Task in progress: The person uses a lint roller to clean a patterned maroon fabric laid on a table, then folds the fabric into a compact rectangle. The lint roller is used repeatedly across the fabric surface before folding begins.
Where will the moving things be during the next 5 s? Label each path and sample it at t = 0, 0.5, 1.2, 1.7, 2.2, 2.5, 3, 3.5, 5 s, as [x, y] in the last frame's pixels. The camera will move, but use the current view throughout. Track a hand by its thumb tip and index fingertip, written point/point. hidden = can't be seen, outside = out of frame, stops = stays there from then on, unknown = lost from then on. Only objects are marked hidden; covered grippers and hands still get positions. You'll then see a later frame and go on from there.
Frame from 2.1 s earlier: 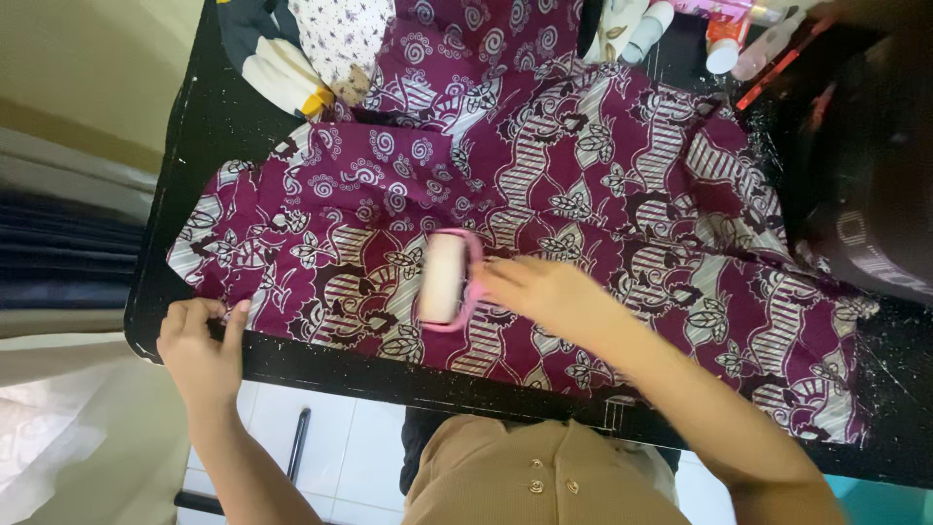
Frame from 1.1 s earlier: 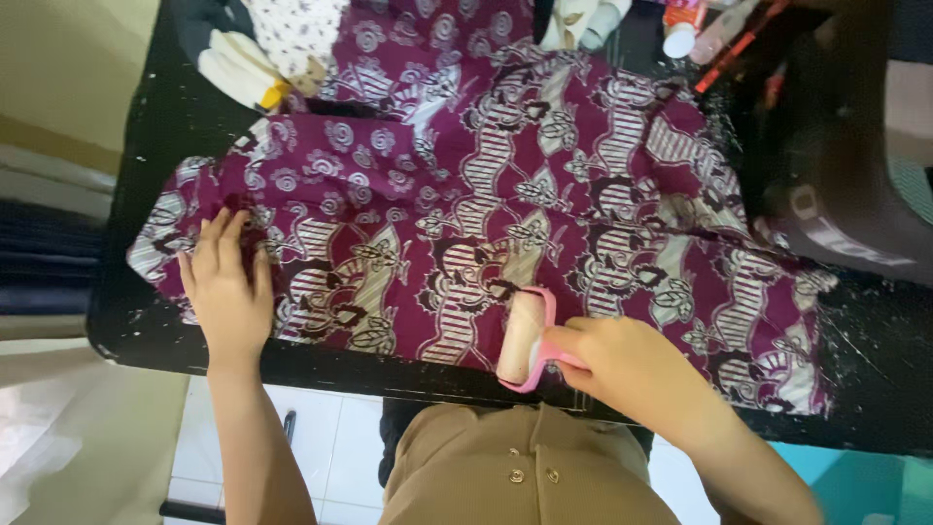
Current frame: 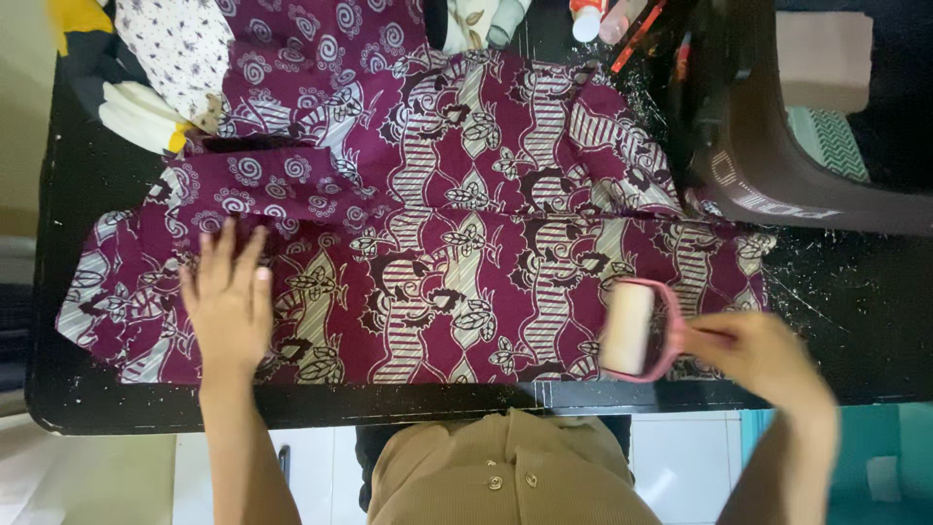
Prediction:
pink lint roller: [669, 334] [391, 259] [735, 281] [539, 295] [730, 326] [789, 331] [607, 295] [801, 279] [533, 266]
left hand: [261, 270]/[254, 234] [276, 270]/[262, 230] [303, 271]/[278, 240] [461, 250]/[463, 211] [465, 251]/[460, 200] [467, 248]/[462, 199] [465, 246]/[461, 200] [466, 245]/[461, 198] [215, 286]/[166, 257]
right hand: [667, 338]/[679, 335] [385, 264]/[405, 258] [738, 277]/[739, 285] [547, 302]/[546, 297] [733, 327]/[744, 341] [788, 330]/[801, 339] [616, 298]/[618, 286] [799, 277]/[821, 291] [538, 266]/[541, 270]

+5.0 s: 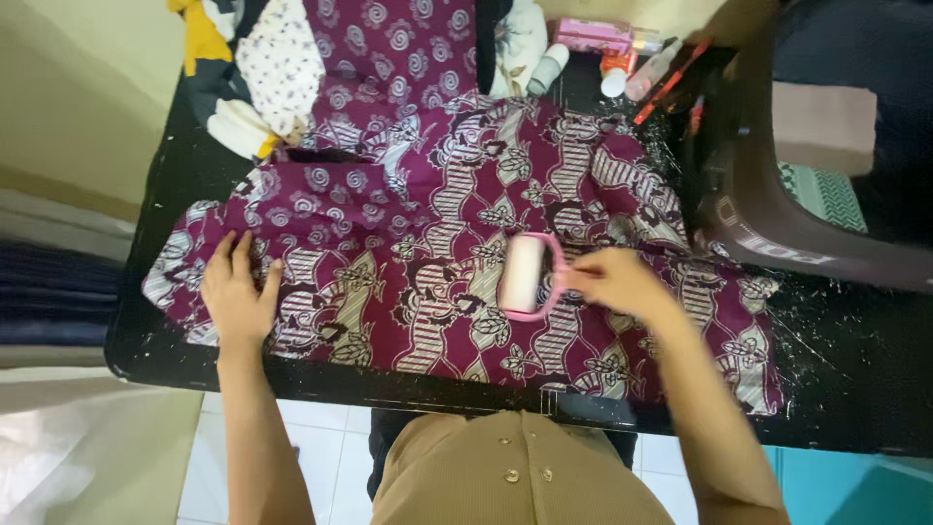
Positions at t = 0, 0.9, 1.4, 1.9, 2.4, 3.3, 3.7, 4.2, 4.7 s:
pink lint roller: [555, 277] [528, 271] [372, 251] [596, 280] [483, 270] [621, 299] [745, 316] [777, 329] [742, 333]
left hand: [279, 263]/[245, 234] [279, 260]/[250, 229] [278, 258]/[249, 228] [279, 260]/[250, 230] [406, 269]/[396, 229] [545, 289]/[545, 240] stops
right hand: [560, 277]/[562, 283] [530, 274]/[531, 279] [365, 254]/[391, 261] [591, 282]/[611, 282] [486, 270]/[498, 274] [626, 302]/[629, 307] [747, 317]/[750, 319] [774, 327]/[787, 325] [749, 334]/[753, 331]

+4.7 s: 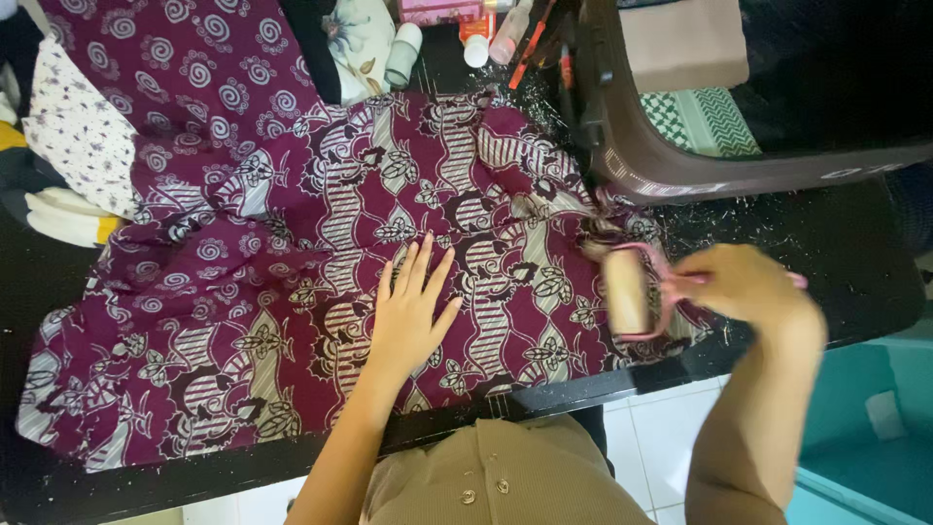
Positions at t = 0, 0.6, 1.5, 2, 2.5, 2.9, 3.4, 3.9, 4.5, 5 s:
pink lint roller: [663, 289] [592, 296] [524, 278] [524, 278] [524, 278] [524, 278] [524, 278] [523, 274] [169, 346] [501, 301]
left hand: [458, 299]/[449, 249] [451, 295]/[442, 248] [442, 292]/[431, 245] [442, 292]/[431, 246] [443, 293]/[432, 245] [436, 308]/[433, 261] [249, 370]/[220, 328] [141, 367]/[101, 340] [125, 377]/[104, 344] [118, 374]/[91, 343]
right hand: [670, 288]/[674, 282] [613, 318]/[603, 290] [653, 247]/[676, 243] [689, 264]/[714, 265] [688, 277]/[707, 288] [626, 280]/[639, 240] [573, 288]/[574, 261] [535, 282]/[540, 264] [176, 353]/[210, 342] [517, 311]/[528, 308]

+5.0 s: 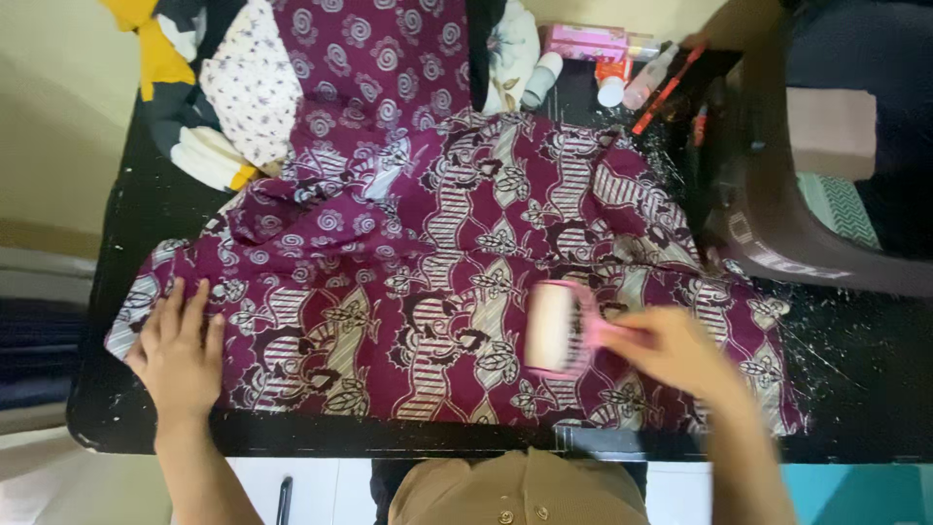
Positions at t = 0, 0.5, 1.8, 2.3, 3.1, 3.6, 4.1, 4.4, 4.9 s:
pink lint roller: [589, 331] [592, 325] [563, 318] [819, 363] [629, 360] [619, 351] [343, 322] [479, 308] [705, 348]
left hand: [221, 317]/[205, 282] [453, 290]/[469, 272] [475, 286]/[486, 252] [395, 358]/[381, 300] [333, 321]/[295, 272] [262, 315]/[208, 278] [257, 309]/[206, 274] [255, 316]/[205, 281] [275, 305]/[235, 285]
right hand: [607, 345]/[614, 344] [598, 336]/[610, 327] [573, 324]/[580, 317] [817, 362]/[827, 366] [635, 370]/[631, 363] [621, 352]/[622, 357] [339, 318]/[354, 321] [483, 311]/[489, 309] [710, 349]/[712, 342]

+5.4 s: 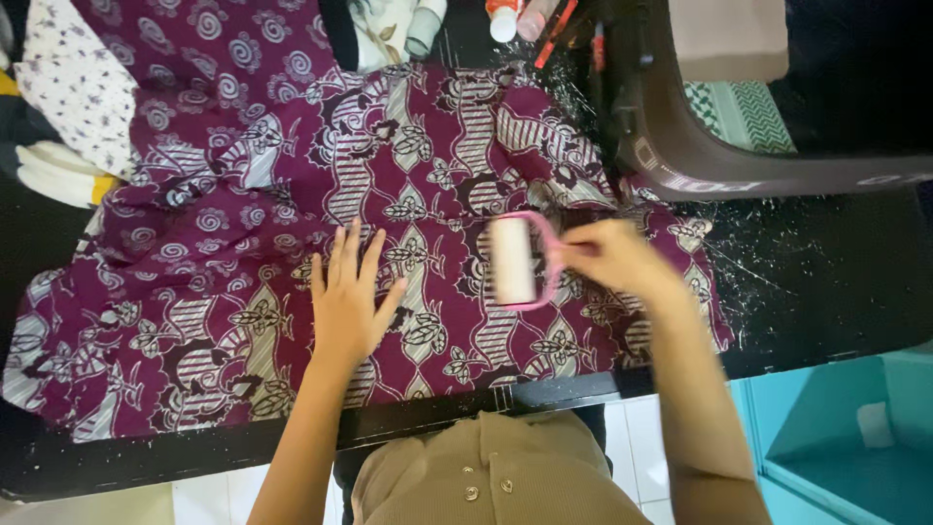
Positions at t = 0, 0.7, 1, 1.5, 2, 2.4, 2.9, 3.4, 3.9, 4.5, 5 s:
pink lint roller: [551, 258] [750, 268] [802, 274] [754, 268] stops
maroon patterned batik garment: [362, 229] [362, 229] [362, 229] [362, 229] [362, 229] [362, 229] [362, 245] [348, 248] [344, 245] stops
left hand: [403, 280]/[378, 230] [400, 279]/[375, 232] [400, 279]/[375, 232] [393, 303]/[375, 247] [166, 339]/[112, 309] [150, 340]/[126, 315] [104, 307]/[173, 299] [87, 312]/[135, 299] [129, 310]/[113, 279] [286, 312]/[275, 272] [232, 295]/[186, 259]
right hand: [556, 256]/[554, 249] [759, 267]/[776, 269] [802, 272]/[804, 287] [681, 262]/[728, 247] [556, 283]/[573, 242] [360, 289]/[357, 250] [248, 268]/[246, 257] [315, 360]/[305, 355] [333, 369]/[320, 361] [296, 306]/[274, 259] [316, 266]/[328, 261]

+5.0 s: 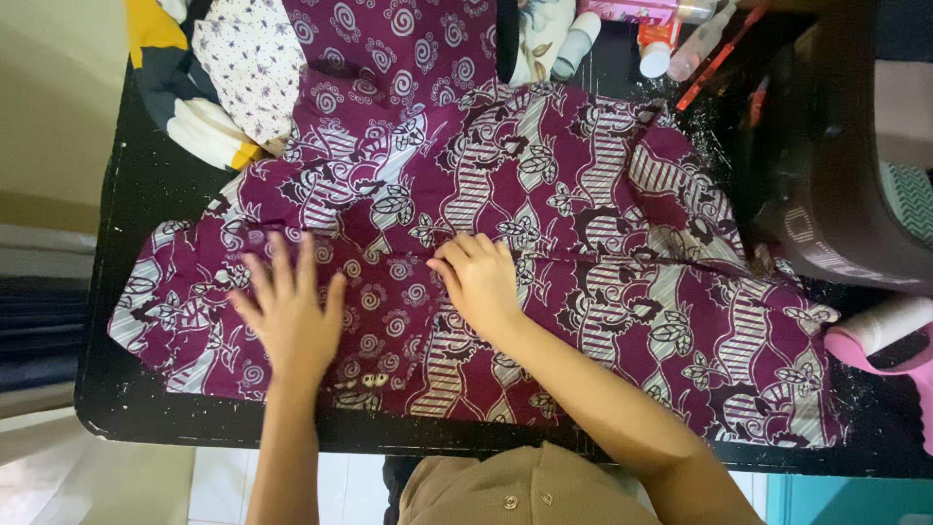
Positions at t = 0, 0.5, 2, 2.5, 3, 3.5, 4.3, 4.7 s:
left hand: [343, 275]/[308, 233] [409, 307]/[401, 260] [245, 330]/[235, 349] [351, 289]/[333, 265] [261, 248]/[231, 249] [284, 243]/[263, 239] [282, 252]/[257, 206] [401, 301]/[392, 251]
right hand: [430, 262]/[441, 260] [407, 297]/[403, 240] [403, 390]/[390, 377] [409, 291]/[407, 254] [412, 271]/[429, 259] [416, 270]/[424, 237] [396, 308]/[410, 244] [403, 307]/[412, 247]

